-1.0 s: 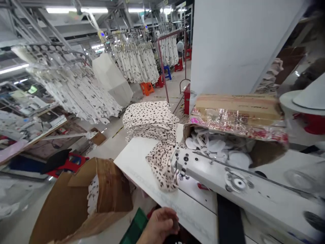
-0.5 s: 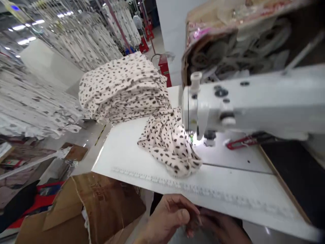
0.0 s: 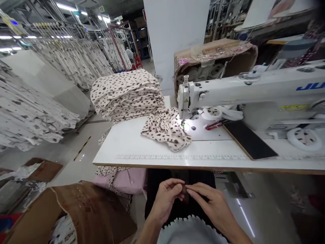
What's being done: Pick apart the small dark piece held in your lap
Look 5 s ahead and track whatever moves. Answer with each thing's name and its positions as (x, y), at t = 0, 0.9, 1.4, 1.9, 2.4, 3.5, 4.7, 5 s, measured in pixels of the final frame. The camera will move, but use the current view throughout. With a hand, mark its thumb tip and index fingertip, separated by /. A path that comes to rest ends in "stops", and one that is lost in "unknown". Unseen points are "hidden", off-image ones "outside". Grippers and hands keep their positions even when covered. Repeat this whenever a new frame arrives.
small dark reddish-brown piece: (184, 189) (182, 185) (180, 182) (180, 184) (179, 185) (181, 186) (177, 184) (177, 185)
left hand: (183, 184)/(185, 183) (181, 185)/(180, 180) (179, 184)/(177, 177) (181, 180)/(177, 180) (178, 184)/(175, 178) (178, 187)/(176, 181) (175, 183)/(173, 179) (176, 184)/(174, 180)
right hand: (190, 190)/(184, 187) (186, 181)/(184, 182) (186, 184)/(182, 181) (186, 185)/(181, 184) (183, 183)/(181, 185) (184, 179)/(182, 182) (180, 185)/(177, 184) (181, 186)/(176, 186)

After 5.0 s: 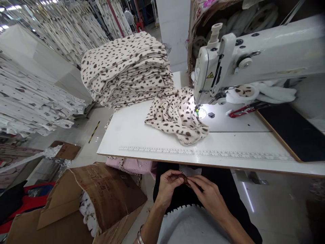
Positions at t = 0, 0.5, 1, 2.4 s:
small dark reddish-brown piece: (185, 179) (183, 180) (185, 186) (185, 183)
left hand: (184, 179)/(181, 173) (183, 181)/(180, 175) (185, 188)/(185, 181) (185, 181)/(183, 180)
right hand: (190, 180)/(184, 179) (189, 183)/(184, 181) (196, 176)/(192, 177) (188, 183)/(184, 185)

